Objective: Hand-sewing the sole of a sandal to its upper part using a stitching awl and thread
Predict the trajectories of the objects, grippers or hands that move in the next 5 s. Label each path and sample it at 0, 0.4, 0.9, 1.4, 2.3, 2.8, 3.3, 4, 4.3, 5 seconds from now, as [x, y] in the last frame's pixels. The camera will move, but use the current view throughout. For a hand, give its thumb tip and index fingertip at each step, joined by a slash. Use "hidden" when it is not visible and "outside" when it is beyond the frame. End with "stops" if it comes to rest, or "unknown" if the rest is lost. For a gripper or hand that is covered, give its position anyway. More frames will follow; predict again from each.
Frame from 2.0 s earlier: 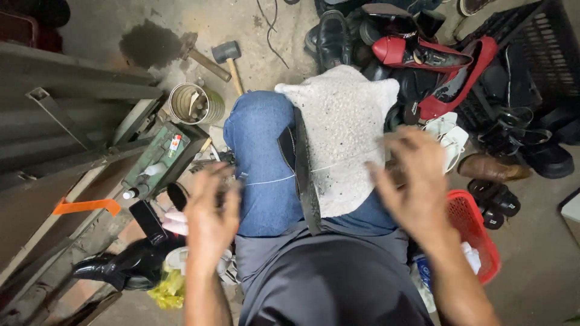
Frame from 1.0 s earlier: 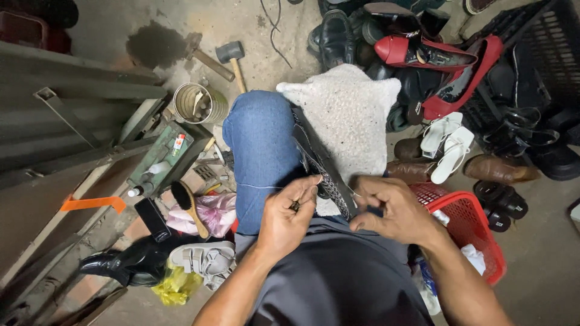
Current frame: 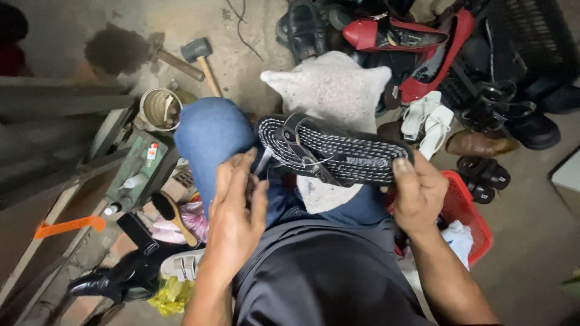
black sandal with white stitching: [333, 152] [333, 140] [336, 139] [308, 156] [272, 209] [258, 253] [260, 268] [247, 255] [248, 196] [245, 166]
stitching awl: [260, 168] [325, 161] [334, 158] [294, 172] [284, 213] [274, 242] [274, 264] hidden hidden [227, 186]
white thread: [313, 163] [251, 189] [253, 187] [308, 165] [296, 223] [287, 266] [275, 320] [258, 260] [258, 201] [258, 146]
left hand: [270, 187]/[268, 162] [314, 192]/[326, 165] [319, 186]/[329, 160] [277, 193]/[298, 171] [256, 228]/[256, 230] [250, 278]/[250, 275] [243, 282]/[254, 269] [234, 265]/[242, 262] [234, 207]/[241, 208] [235, 182]/[235, 183]
right hand: [392, 163]/[382, 176] [361, 160]/[371, 184] [361, 162]/[369, 179] [321, 188]/[326, 171] [309, 253]/[307, 218] [303, 276]/[293, 251] outside [270, 272]/[253, 252] [274, 213]/[268, 210] [266, 147]/[268, 159]

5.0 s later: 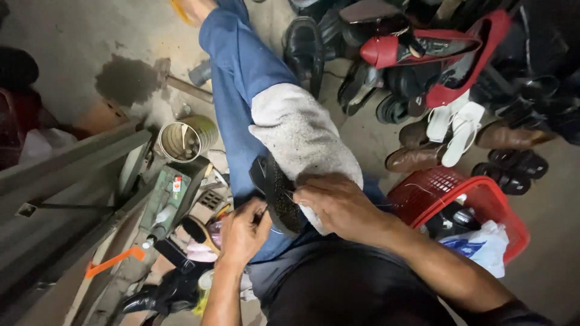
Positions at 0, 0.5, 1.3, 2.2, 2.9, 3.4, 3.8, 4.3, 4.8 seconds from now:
black sandal with white stitching: [276, 196] [276, 187] [254, 208] [279, 180] [301, 172] [313, 168] [322, 163] [315, 167] [305, 171]
stitching awl: [259, 216] hidden hidden hidden [294, 225] [276, 204] [279, 189] [292, 194] [280, 202]
white thread: [290, 194] [291, 182] [280, 202] [301, 176] [283, 180] [300, 185] [305, 174] [315, 179] [299, 181]
black leather loafer: [304, 54] [304, 54] [328, 55] [435, 130] [422, 143] stops
left hand: [267, 210]/[267, 211] [253, 213]/[252, 221] [226, 200]/[228, 203] [249, 196]/[259, 201] [309, 221]/[299, 191] [293, 194]/[296, 186] [289, 180]/[290, 172] [305, 180]/[309, 179] [296, 191]/[296, 206]
right hand: [299, 197]/[301, 205] [340, 122]/[333, 113] [341, 72]/[332, 76] [434, 141]/[429, 146] [348, 195]/[342, 197] [327, 180]/[334, 178] [343, 171]/[363, 186] [327, 177]/[347, 187] [318, 187]/[332, 186]

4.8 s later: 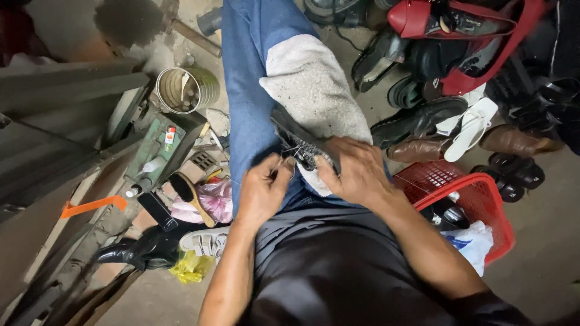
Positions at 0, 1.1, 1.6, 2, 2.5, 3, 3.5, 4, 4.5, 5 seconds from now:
black sandal with white stitching: [304, 140] [328, 133] stops
stitching awl: [275, 172] [289, 159] [283, 159] [286, 157] [284, 157] [284, 165] [274, 154] [280, 156] [285, 154] [293, 157]
white thread: [295, 152] [314, 145] [315, 142] [316, 144] [308, 144] [315, 147] [310, 145] [310, 144] [312, 144] [318, 145]
left hand: [292, 162]/[290, 177] [301, 159]/[304, 155] [296, 149]/[303, 146] [303, 146]/[309, 140] [287, 153]/[291, 140] [302, 151]/[298, 166] [289, 142]/[291, 154] [295, 146]/[297, 137] [294, 150]/[295, 146] [307, 147]/[312, 138]
right hand: [316, 157]/[329, 160] [373, 133]/[374, 162] [362, 133]/[362, 136] [359, 137]/[359, 127] [357, 138]/[357, 130] [355, 140]/[357, 136] [353, 145]/[356, 141] stops

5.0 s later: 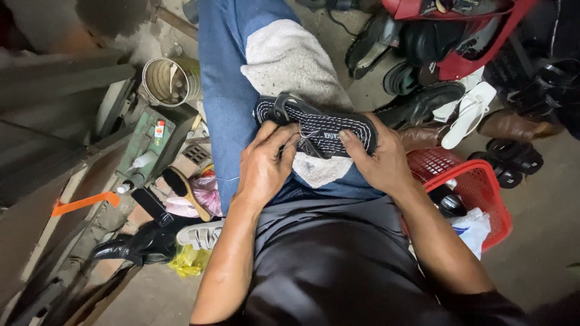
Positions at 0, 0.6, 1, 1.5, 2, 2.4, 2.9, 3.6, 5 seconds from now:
black sandal with white stitching: [314, 127] [315, 128] [314, 128] [302, 131] [306, 135] [305, 133] [279, 148] [280, 152] [310, 136]
stitching awl: [282, 150] [272, 148] [264, 159] [276, 180] [278, 173] [290, 162] [167, 218] [262, 177] [298, 164]
white thread: [307, 137] [296, 135] [301, 139] [297, 150] [291, 157] [285, 141] [238, 177] [237, 175] [238, 172]
left hand: [296, 139]/[301, 130] [275, 143]/[275, 142] [281, 147]/[284, 146] [292, 176]/[294, 167] [277, 177]/[278, 171] [288, 150]/[289, 144] [188, 217]/[193, 224] [280, 170]/[279, 171] [301, 161]/[311, 147]
right hand: [344, 133]/[345, 131] [343, 134]/[345, 132] [343, 135]/[345, 135] [315, 151]/[323, 142] [315, 150]/[324, 138] [318, 155]/[341, 168] [338, 187]/[344, 162] [303, 161]/[291, 147] [349, 153]/[361, 172]

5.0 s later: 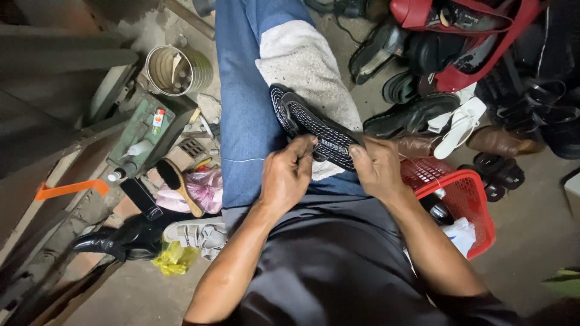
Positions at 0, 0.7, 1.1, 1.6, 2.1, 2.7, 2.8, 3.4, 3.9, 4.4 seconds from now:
black sandal with white stitching: [317, 129] [328, 120] [330, 118] [330, 120] [307, 135] [280, 145] [280, 145] [290, 139] [282, 138] [265, 144]
stitching awl: [304, 156] [327, 138] [332, 138] [331, 140] [303, 151] [295, 150] [296, 149] [261, 171] [261, 166] [226, 178]
white thread: [243, 160] [262, 163] [271, 159] [268, 162] [239, 157] [308, 149] [300, 148] [309, 143] [303, 145] [285, 152]
left hand: [307, 153]/[318, 140] [316, 164]/[326, 137] [325, 164]/[340, 146] [317, 167]/[335, 149] [286, 172]/[309, 157] [269, 165]/[283, 159] [265, 165]/[281, 160] [274, 160]/[287, 156] [275, 155]/[276, 160] [241, 183]/[220, 196]
right hand: [354, 147]/[364, 168] [354, 141]/[359, 160] [356, 143]/[362, 165] [350, 143]/[355, 156] [316, 166]/[322, 149] [328, 167]/[334, 150] [347, 134]/[351, 130] [322, 154]/[310, 149] [317, 148]/[304, 145] [304, 155]/[295, 147]

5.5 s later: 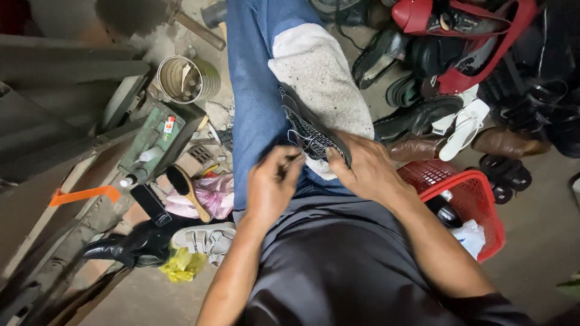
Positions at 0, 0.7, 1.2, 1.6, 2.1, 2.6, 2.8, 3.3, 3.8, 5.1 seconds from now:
black sandal with white stitching: [313, 129] [312, 128] [309, 132] [292, 135] [292, 135] [309, 130] [318, 130] [333, 119] [333, 119] [289, 140]
stitching awl: [285, 166] [293, 171] [256, 187] [207, 191] [272, 174] [298, 169] [308, 165] [336, 149] [334, 139] [302, 148]
white thread: [299, 139] [295, 145] [294, 151] [259, 159] [251, 167] [254, 166] [255, 164] [265, 163] [272, 159] [307, 147]
left hand: [301, 160]/[297, 159] [308, 158]/[299, 178] [274, 184]/[277, 184] [219, 182]/[214, 175] [290, 165]/[295, 159] [309, 163]/[318, 151] [316, 163]/[327, 146] [327, 163]/[334, 147] [330, 161]/[342, 139] [281, 163]/[289, 162]
right hand: [327, 147]/[328, 147] [325, 147]/[335, 152] [323, 159]/[335, 158] [385, 123]/[396, 116] [320, 147]/[326, 159] [331, 171]/[342, 158] [339, 148]/[359, 163] [353, 141]/[361, 144] [352, 140]/[357, 146] [360, 126]/[367, 125]

